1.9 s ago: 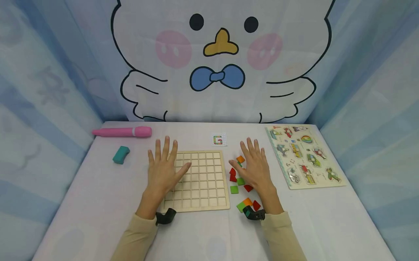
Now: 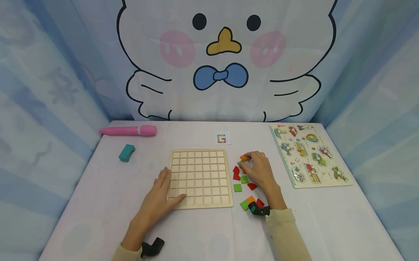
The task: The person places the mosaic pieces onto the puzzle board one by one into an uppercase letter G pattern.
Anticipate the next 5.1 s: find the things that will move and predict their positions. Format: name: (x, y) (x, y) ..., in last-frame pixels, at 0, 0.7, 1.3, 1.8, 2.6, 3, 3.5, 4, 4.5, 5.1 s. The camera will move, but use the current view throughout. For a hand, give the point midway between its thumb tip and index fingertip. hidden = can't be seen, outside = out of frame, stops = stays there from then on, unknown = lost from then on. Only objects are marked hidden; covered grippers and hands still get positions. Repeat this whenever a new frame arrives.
wooden grid puzzle board: (200, 178) (201, 178) (205, 175) stops
dark green quarter-circle tile: hidden (242, 162) (241, 162) (236, 153) (207, 148) (194, 152) (192, 158) stops
left hand: (179, 182) (183, 191) unknown
right hand: (243, 159) (241, 162) (241, 162) (236, 153) (207, 145) (196, 150) (193, 155) (194, 156) (197, 153) (214, 153)

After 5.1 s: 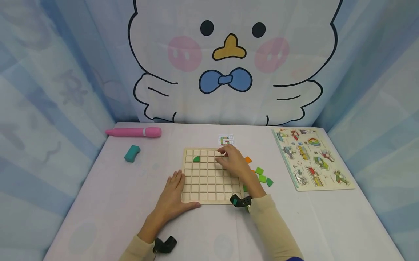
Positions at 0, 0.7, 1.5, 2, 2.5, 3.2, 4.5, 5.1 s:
light green square tile: (259, 171) (259, 171) (259, 171) (259, 170) (258, 166) (238, 157) (206, 158) (203, 159)
right hand: (218, 154) (243, 158) (259, 168) (258, 169) (257, 166) (239, 157) (208, 156) (205, 157)

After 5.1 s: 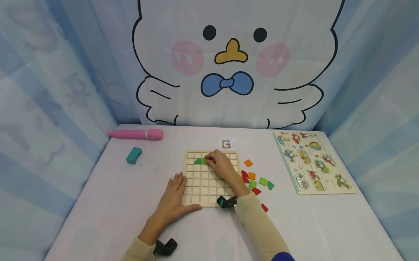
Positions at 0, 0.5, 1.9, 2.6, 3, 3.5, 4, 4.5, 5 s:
orange square tile: (248, 163) (248, 163) (248, 163) hidden hidden (248, 163) (248, 161) (244, 156) (233, 156)
right hand: (206, 159) (207, 159) (221, 155) (240, 152) (247, 154) (248, 161) (248, 160) (243, 156) (233, 155)

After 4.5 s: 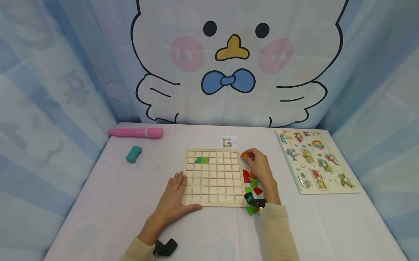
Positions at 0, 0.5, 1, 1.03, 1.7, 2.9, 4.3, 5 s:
orange square tile: (245, 155) (234, 155) (222, 158) (220, 158) (213, 160) stops
right hand: (245, 155) (234, 154) (223, 157) (222, 157) (215, 159) (216, 158) (247, 163) (264, 174)

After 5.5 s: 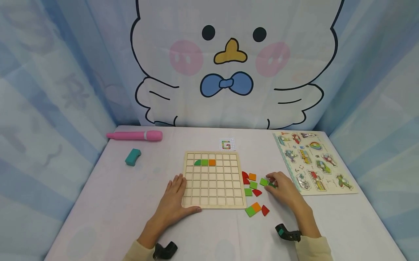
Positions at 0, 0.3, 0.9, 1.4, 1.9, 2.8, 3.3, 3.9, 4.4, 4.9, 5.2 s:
dark green quarter-circle tile: (271, 184) (271, 184) (269, 180) (261, 171) (247, 167) (225, 164) (220, 162) stops
right hand: (266, 182) (267, 184) (267, 180) (260, 171) (248, 167) (227, 163) (221, 161) (221, 163) (224, 159) (234, 160) (241, 161)

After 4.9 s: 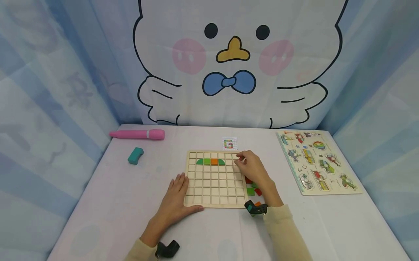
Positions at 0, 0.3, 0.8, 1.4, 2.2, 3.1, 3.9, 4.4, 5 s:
light green square tile: hidden hidden hidden hidden (266, 182) (250, 168) (224, 164) (212, 166) (202, 166)
right hand: (237, 159) (243, 160) (252, 166) (263, 176) (265, 181) (249, 168) (226, 163) (213, 165) (203, 165)

